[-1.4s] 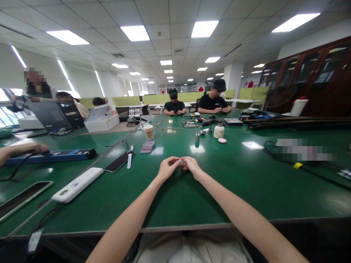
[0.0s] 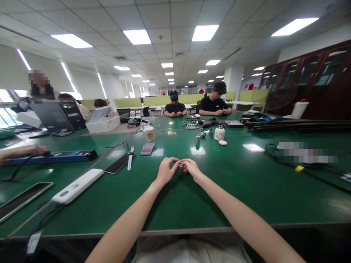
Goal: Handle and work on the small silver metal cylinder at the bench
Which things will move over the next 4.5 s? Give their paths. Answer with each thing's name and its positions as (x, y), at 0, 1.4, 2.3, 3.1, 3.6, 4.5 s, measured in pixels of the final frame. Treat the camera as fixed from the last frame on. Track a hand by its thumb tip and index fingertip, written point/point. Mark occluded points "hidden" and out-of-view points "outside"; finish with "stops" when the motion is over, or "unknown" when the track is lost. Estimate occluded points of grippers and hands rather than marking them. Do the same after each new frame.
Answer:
left hand: (179, 163)/(180, 162) (174, 160)/(178, 157) (173, 157)/(173, 164) (173, 158)/(175, 166) (175, 159)/(176, 164) (180, 161)/(180, 162)
right hand: (182, 162)/(180, 162) (183, 159)/(181, 159) (187, 161)/(187, 160) (183, 159)/(182, 157) (179, 162)/(177, 162) (196, 154)/(197, 159)

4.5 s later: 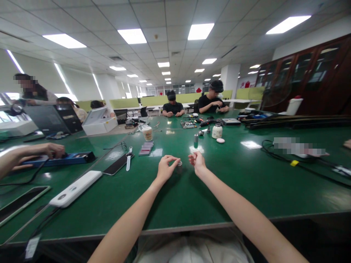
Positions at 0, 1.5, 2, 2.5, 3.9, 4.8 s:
left hand: (178, 160)/(179, 160) (179, 161)/(180, 160) (179, 162)/(180, 162) (175, 157)/(175, 157) (174, 157)/(176, 160) (176, 158)/(173, 169)
right hand: (194, 153)/(195, 157) (207, 150)/(205, 152) (202, 151)/(201, 152) (200, 152)/(199, 153) (195, 151)/(193, 153) (186, 160)/(187, 158)

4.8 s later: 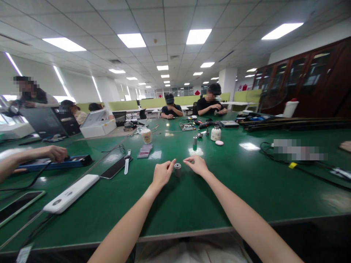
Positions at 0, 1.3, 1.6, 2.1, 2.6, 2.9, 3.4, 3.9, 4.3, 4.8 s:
left hand: (175, 161)/(172, 172) (176, 166)/(171, 166) (178, 166)/(178, 162) (177, 163)/(177, 162) (165, 166)/(163, 164) (170, 163)/(169, 163) (177, 164)/(178, 164) (159, 157)/(163, 164) (161, 157)/(164, 163) (164, 157)/(164, 166)
right hand: (185, 163)/(185, 161) (175, 166)/(174, 158) (176, 175)/(173, 164) (176, 175)/(174, 168) (176, 175)/(173, 167) (175, 175)/(173, 168) (175, 175)/(174, 170) (175, 170)/(173, 163) (178, 163)/(175, 163) (185, 159)/(184, 158)

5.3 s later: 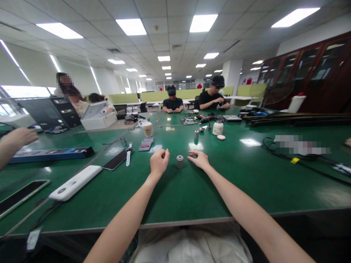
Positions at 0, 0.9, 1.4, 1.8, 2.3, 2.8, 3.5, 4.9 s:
left hand: (168, 151)/(166, 159) (170, 151)/(169, 159) (179, 157)/(179, 155) (171, 153)/(171, 151) (169, 159)/(168, 158) (179, 156)/(179, 155) (167, 153)/(173, 153) (167, 155)/(168, 162)
right hand: (189, 156)/(188, 151) (180, 157)/(177, 152) (183, 151)/(181, 149) (187, 149)/(184, 147) (188, 149)/(185, 147) (187, 150)/(184, 148) (179, 157)/(177, 152) (178, 156)/(176, 155)

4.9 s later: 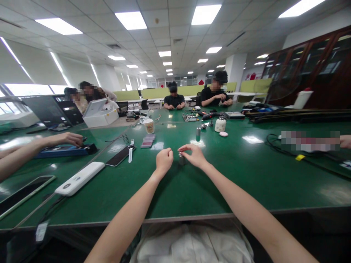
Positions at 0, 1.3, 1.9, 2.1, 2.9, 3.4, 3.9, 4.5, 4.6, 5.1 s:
left hand: (169, 152)/(171, 158) (175, 149)/(175, 148) (171, 156)/(170, 155) (178, 151)/(177, 151) stops
right hand: (180, 153)/(178, 151) (190, 142)/(188, 141) (189, 142)/(188, 142) (189, 143)/(187, 142) (182, 153)/(179, 148) (183, 152)/(181, 147) (181, 152)/(181, 149) (186, 147)/(187, 144) (190, 148)/(190, 146) (193, 152)/(192, 149)

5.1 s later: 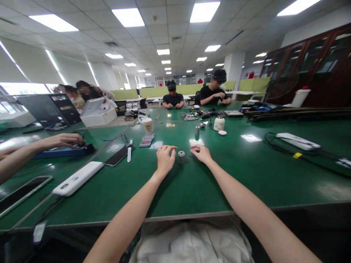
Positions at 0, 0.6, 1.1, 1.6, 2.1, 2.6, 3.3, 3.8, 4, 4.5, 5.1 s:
left hand: (174, 150)/(177, 149) (174, 150)/(177, 149) (174, 150)/(177, 149) (181, 152)/(181, 150) (179, 149)/(179, 149) (170, 155)/(170, 154) (180, 151)/(180, 150) (175, 147)/(176, 142) (173, 146)/(173, 143) (174, 148)/(174, 146) (175, 149)/(175, 148)
right hand: (192, 151)/(191, 148) (180, 151)/(178, 149) (181, 148)/(182, 146) (183, 146)/(182, 146) (184, 146)/(182, 146) (184, 146)/(182, 146) (184, 146)/(182, 147) (183, 147)/(181, 146) (180, 153)/(179, 148) (193, 152)/(192, 148) (182, 149)/(180, 147)

